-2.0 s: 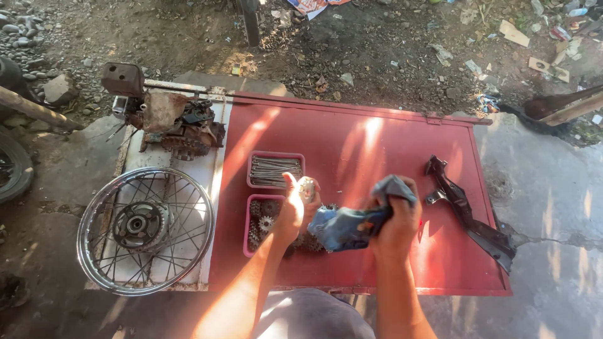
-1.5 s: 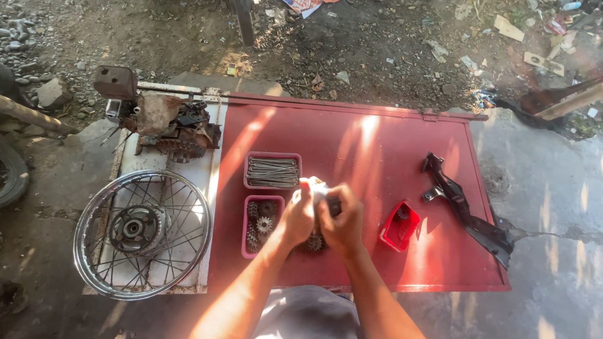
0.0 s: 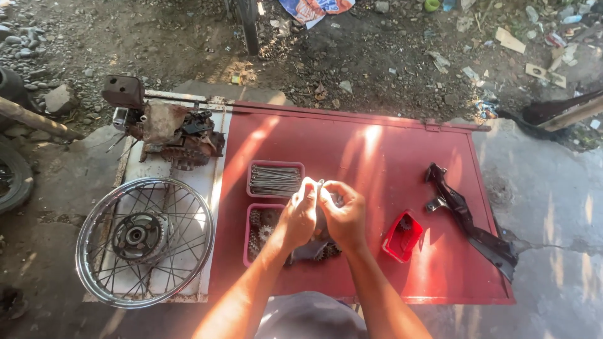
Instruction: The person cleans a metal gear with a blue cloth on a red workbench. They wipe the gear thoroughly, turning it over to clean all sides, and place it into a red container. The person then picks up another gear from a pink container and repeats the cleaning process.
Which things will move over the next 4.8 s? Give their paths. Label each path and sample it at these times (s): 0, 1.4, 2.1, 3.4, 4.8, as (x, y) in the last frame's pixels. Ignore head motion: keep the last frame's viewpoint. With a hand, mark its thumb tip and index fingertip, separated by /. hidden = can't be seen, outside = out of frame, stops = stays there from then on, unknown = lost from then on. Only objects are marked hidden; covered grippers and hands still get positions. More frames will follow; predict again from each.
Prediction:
blue cloth: (318, 229) (325, 232) (313, 240) (318, 237) (323, 237)
left hand: (311, 183)/(324, 190) (316, 205)/(325, 184) (308, 188)/(328, 183) (306, 185)/(324, 186) (326, 207)/(331, 186)
right hand: (321, 195)/(320, 193) (330, 197)/(327, 195) (316, 209)/(312, 209) (314, 215)/(315, 211) (327, 211)/(326, 207)

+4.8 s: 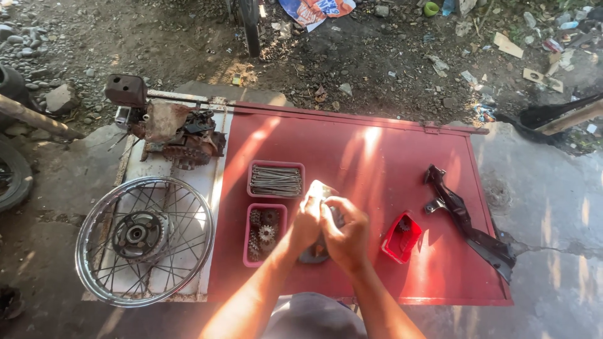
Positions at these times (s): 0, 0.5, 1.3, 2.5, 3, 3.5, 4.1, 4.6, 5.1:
blue cloth: (319, 237) (323, 235) (325, 232) (326, 228) (324, 230) (336, 211) (329, 229) (323, 218) (331, 225)
left hand: (323, 208)/(328, 187) (317, 207)/(321, 191) (317, 211)/(320, 192) (317, 200)/(324, 180) (323, 194)/(324, 174) (314, 184)/(324, 195) (328, 186)/(320, 201) (314, 177)/(316, 187) (329, 189)/(317, 204)
right hand: (324, 211)/(323, 207) (330, 201)/(329, 199) (327, 197)/(333, 192) (328, 194)/(329, 190) (325, 200)/(328, 194) (347, 189)/(338, 176) (323, 199)/(325, 205) (354, 183)/(333, 184) (320, 205)/(325, 216)

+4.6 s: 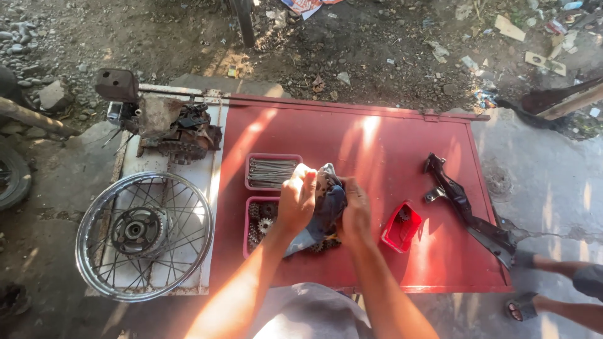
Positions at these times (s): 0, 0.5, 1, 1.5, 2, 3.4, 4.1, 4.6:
blue cloth: (323, 213) (332, 220) (322, 217) (323, 216) (318, 212) (310, 224) (321, 212) (324, 227)
small metal gear: (320, 184) (324, 197) (321, 191) (322, 195) (317, 190) (310, 192) (320, 193) (313, 192)
left hand: (313, 172)/(316, 181) (328, 184)/(317, 199) (319, 174)/(316, 187) (328, 177)/(311, 202) (306, 168)/(313, 192) (293, 176)/(304, 191) (312, 178)/(318, 191) (307, 190)/(308, 182)
right hand: (354, 177)/(334, 178) (321, 200)/(325, 211) (346, 178)/(332, 191) (318, 192)/(322, 206) (330, 186)/(315, 194) (317, 196)/(310, 198) (330, 186)/(331, 199) (334, 198)/(336, 187)

